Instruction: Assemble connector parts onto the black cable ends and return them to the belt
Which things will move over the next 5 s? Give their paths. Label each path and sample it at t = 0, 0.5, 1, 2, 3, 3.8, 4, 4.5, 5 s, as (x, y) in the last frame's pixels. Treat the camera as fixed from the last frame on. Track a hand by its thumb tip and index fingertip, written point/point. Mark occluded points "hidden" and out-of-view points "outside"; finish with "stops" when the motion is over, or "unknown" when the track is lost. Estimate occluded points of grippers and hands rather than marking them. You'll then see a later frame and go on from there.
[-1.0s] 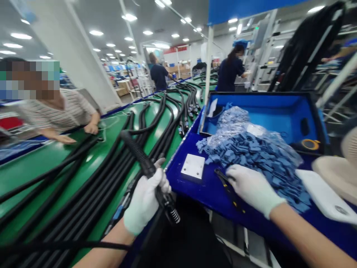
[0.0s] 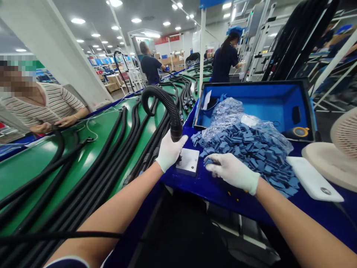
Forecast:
black corrugated cable: (157, 120) (166, 106) (123, 132) hidden hidden hidden hidden hidden hidden
black corrugated cable: hidden hidden hidden (50, 175) (131, 170) (140, 155) stops
yellow-handled cutting pliers: (230, 193) (230, 193) (230, 193) (230, 193) (226, 175) (201, 181) (202, 180) (206, 184) (204, 180)
small blue connector clip: (208, 162) (180, 150) (137, 175) hidden hidden hidden hidden hidden hidden
right hand: (207, 165)/(205, 165) (179, 156)/(186, 159) (180, 162)/(182, 162) (156, 197)/(151, 185) (222, 186)/(228, 187) (206, 191)/(186, 174) (207, 189)/(192, 179) (210, 191)/(204, 190) (206, 187)/(204, 189)

